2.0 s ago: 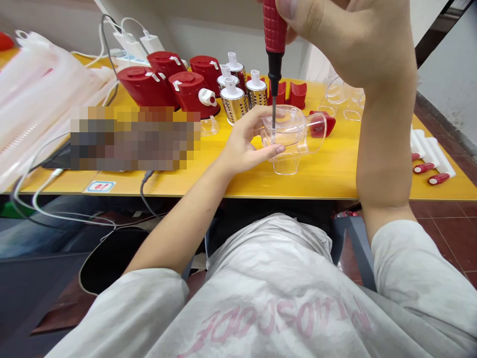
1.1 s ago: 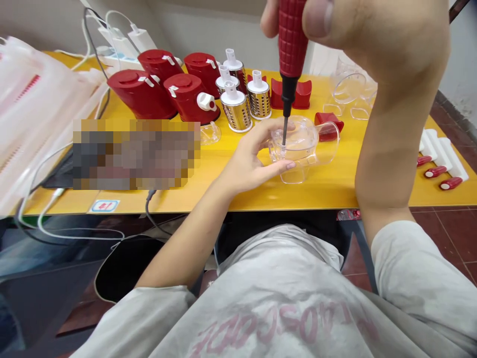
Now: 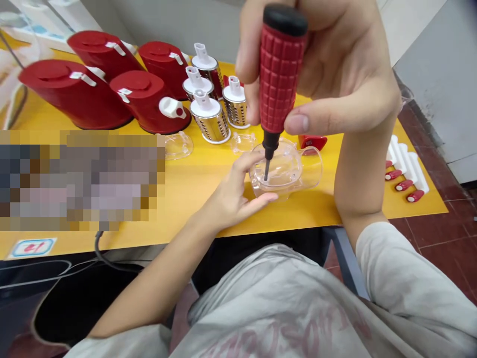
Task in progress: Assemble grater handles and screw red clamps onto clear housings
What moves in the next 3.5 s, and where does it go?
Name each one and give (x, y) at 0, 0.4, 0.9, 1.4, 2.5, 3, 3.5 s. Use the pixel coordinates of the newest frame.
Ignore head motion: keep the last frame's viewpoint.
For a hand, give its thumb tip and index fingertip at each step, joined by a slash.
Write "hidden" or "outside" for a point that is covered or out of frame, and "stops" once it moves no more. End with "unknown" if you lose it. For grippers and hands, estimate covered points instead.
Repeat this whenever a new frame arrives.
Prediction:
red-handled screwdriver: (277, 97) (292, 100) (288, 123) (294, 120) (292, 106) (283, 96) (275, 93)
left hand: (273, 202)/(260, 154) (271, 197)/(261, 155) (277, 196)/(270, 152) (279, 197)/(271, 151) (275, 192)/(269, 151) (278, 190)/(273, 147) (280, 190)/(279, 140)

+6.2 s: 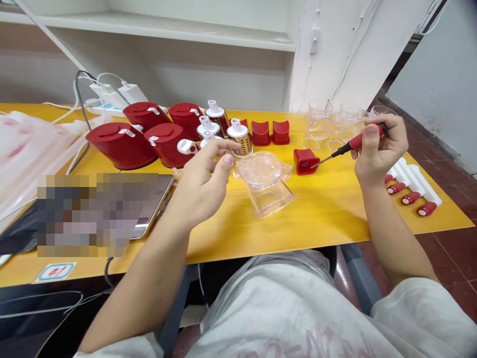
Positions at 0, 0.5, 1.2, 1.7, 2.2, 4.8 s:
red-handled screwdriver: (353, 144) (333, 156) (329, 156) (328, 157) (329, 157) (298, 108)
clear plastic grater housing: (265, 181) (260, 181) (256, 184) (255, 185) (255, 185) (259, 186)
left hand: (234, 157)/(241, 148) (260, 213)/(240, 165) (247, 190)/(237, 169) (247, 190)/(238, 171) (246, 191)/(237, 172) (268, 198)/(263, 185)
right hand: (370, 127)/(362, 125) (329, 154)/(335, 148) (318, 160)/(321, 153) (317, 161)/(320, 153) (324, 157)/(325, 150) (260, 70)/(267, 43)

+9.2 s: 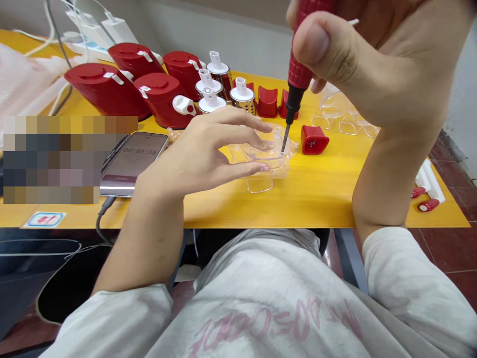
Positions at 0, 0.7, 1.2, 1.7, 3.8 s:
right hand: outside (374, 26)/outside unknown

